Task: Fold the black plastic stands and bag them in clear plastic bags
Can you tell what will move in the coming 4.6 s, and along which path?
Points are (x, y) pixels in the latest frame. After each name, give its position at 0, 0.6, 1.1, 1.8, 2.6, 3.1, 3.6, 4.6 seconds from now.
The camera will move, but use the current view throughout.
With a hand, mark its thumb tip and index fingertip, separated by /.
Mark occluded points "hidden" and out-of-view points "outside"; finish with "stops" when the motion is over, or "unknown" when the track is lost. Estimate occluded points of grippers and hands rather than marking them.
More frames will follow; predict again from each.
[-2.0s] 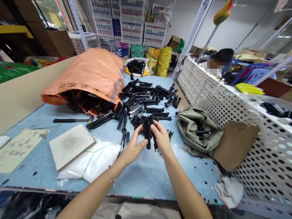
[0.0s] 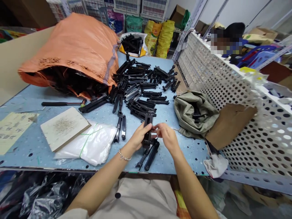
black plastic folding stand: (148, 130) (136, 133) (143, 150) (142, 157) stops
black plastic folding stand: (139, 111) (139, 111) (139, 110) (138, 135) (138, 133) (145, 125) (135, 123) (130, 150)
black plastic folding stand: hidden hidden hidden (137, 113) (137, 113) (137, 113) (137, 113) (133, 122)
left hand: (152, 124)/(153, 124) (140, 127)/(139, 129) (142, 140)/(143, 134) (140, 128)/(142, 124) (142, 143)/(143, 137) (153, 150)/(156, 140) (140, 120)/(142, 122) (131, 127)/(136, 121)
right hand: (159, 125)/(155, 125) (138, 147)/(140, 149) (146, 108)/(146, 106) (145, 125)/(145, 124) (146, 130)/(145, 133) (156, 114)/(155, 124) (143, 134)/(141, 138) (145, 125)/(138, 133)

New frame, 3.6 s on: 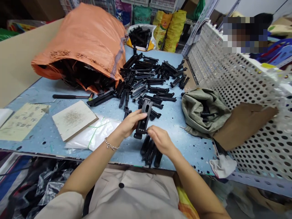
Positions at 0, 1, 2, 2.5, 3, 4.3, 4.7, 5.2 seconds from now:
black plastic folding stand: (157, 158) (157, 158) (157, 158) (157, 158) (157, 158) (174, 141) stops
black plastic folding stand: (149, 150) (149, 150) (149, 150) (149, 150) (149, 150) (166, 139) (165, 141) (165, 141)
black plastic folding stand: (143, 118) (138, 145) (148, 142) stops
black plastic folding stand: (154, 113) (143, 117) (145, 128) (137, 137) stops
black plastic folding stand: (127, 113) (127, 113) (127, 113) (130, 121) (147, 136) (133, 136) (128, 138) (112, 146)
left hand: (148, 115)/(150, 118) (139, 123)/(143, 117) (146, 126)/(143, 129) (133, 118)/(128, 105) (146, 126)/(152, 118) (134, 132)/(133, 124) (127, 133)/(130, 130) (116, 138)/(120, 134)
right hand: (150, 130)/(148, 133) (152, 121)/(144, 129) (154, 140)/(152, 138) (159, 127)/(157, 125) (155, 118)/(154, 114) (170, 144)/(168, 134) (178, 136)/(170, 146) (157, 141)/(154, 148)

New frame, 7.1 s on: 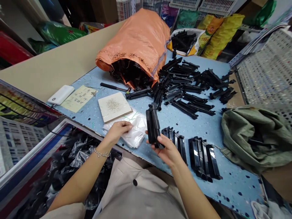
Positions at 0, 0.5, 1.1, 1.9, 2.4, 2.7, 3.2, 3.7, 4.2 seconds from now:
black plastic folding stand: (168, 134) (168, 134) (168, 134) (168, 134) (167, 149) (158, 143) (158, 132) (152, 125) (150, 126)
black plastic folding stand: (153, 125) (144, 120) (138, 121) (142, 131) hidden hidden hidden hidden hidden
clear plastic bag: (134, 129) (130, 129) (131, 131) (141, 129) (85, 145) hidden hidden hidden hidden
left hand: (134, 127)/(131, 127) (126, 128)/(127, 127) (133, 127)/(128, 124) (135, 145)/(147, 136) (86, 160)/(91, 151) (119, 142)/(119, 139) (141, 130)/(140, 131) (138, 128)/(138, 129) (139, 131)/(135, 133)
right hand: (155, 137)/(151, 133) (148, 129)/(147, 129) (143, 133)/(140, 131) (149, 137)/(144, 139) (166, 141)/(155, 134) (170, 137)/(163, 134) (160, 141)/(155, 141) (152, 134)/(148, 133) (149, 134)/(145, 133)

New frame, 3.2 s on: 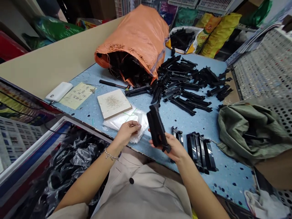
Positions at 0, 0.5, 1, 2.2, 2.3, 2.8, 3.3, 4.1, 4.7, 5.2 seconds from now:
black plastic folding stand: (178, 137) (178, 137) (178, 137) (178, 137) (178, 137) (178, 137) (179, 145) (157, 127) (155, 127) (138, 126)
black plastic folding stand: (158, 127) (152, 121) (150, 121) (156, 142) (157, 136) (158, 131) hidden hidden hidden hidden
clear plastic bag: (138, 126) (136, 129) (136, 129) (143, 124) (146, 124) (156, 127) hidden hidden hidden hidden
left hand: (141, 126)/(139, 127) (138, 123)/(138, 124) (139, 126)/(135, 129) (141, 128)/(145, 115) (141, 130)/(146, 116) (148, 143)/(162, 134) (96, 152)/(98, 146) (134, 124)/(131, 123) (128, 126)/(133, 118) (142, 153)/(154, 140)
right hand: (160, 135)/(155, 135) (152, 129)/(148, 128) (149, 129)/(145, 129) (160, 148)/(155, 152) (162, 147)/(156, 149) (158, 140)/(156, 142) (179, 146)/(182, 140) (155, 133)/(149, 133) (152, 134)/(150, 136) (143, 139)/(144, 139)

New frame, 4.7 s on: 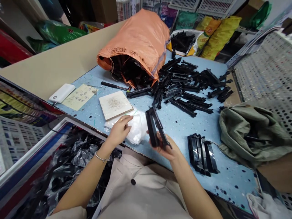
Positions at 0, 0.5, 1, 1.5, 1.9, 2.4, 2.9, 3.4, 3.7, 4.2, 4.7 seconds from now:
black plastic folding stand: (209, 156) (209, 156) (209, 156) (209, 156) (209, 156) (209, 156) (209, 156) (207, 155) (198, 150) (150, 127) (150, 126)
black plastic folding stand: (196, 154) (196, 154) (196, 151) (168, 143) (166, 127) (154, 120) (146, 129) hidden hidden hidden hidden
black plastic folding stand: (156, 128) (139, 126) hidden hidden hidden hidden hidden hidden hidden hidden hidden
left hand: (130, 126)/(134, 119) (143, 153)/(155, 140) (112, 139)/(113, 134) (142, 127)/(138, 129) (143, 129)/(136, 128) (129, 126)/(136, 124) (145, 147)/(156, 134) (98, 149)/(100, 145) (146, 134)/(143, 131) (142, 124)/(137, 127) (139, 124)/(136, 126)
right hand: (153, 135)/(151, 137) (144, 140)/(145, 139) (191, 143)/(192, 141) (174, 148)/(175, 141) (162, 133)/(156, 133) (155, 127)/(152, 128) (149, 138)/(150, 129) (204, 151)/(206, 147) (200, 154)/(199, 151) (151, 132)/(148, 131) (151, 131)/(149, 130)

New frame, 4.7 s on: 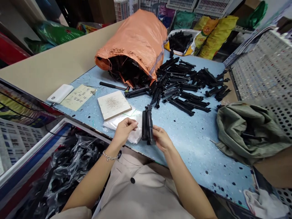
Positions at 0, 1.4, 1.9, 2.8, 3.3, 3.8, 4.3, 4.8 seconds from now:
black plastic folding stand: (148, 125) (118, 134) hidden hidden hidden hidden hidden hidden
black plastic folding stand: (182, 107) (182, 107) (182, 107) (178, 130) (179, 129) (184, 147) (195, 142) (195, 142)
black plastic folding stand: (199, 106) (199, 106) (199, 106) (199, 106) (199, 106) (194, 105) (184, 123) (177, 122)
clear plastic bag: (136, 128) (121, 132) hidden hidden hidden hidden hidden hidden
left hand: (138, 123)/(135, 125) (124, 157)/(132, 149) unknown
right hand: (150, 130)/(147, 129) (129, 149)/(128, 146) (127, 136)/(126, 127) (187, 133)/(183, 128) (176, 144)/(175, 145) (196, 110)/(200, 105) (194, 114)/(189, 121) (175, 141)/(177, 141)

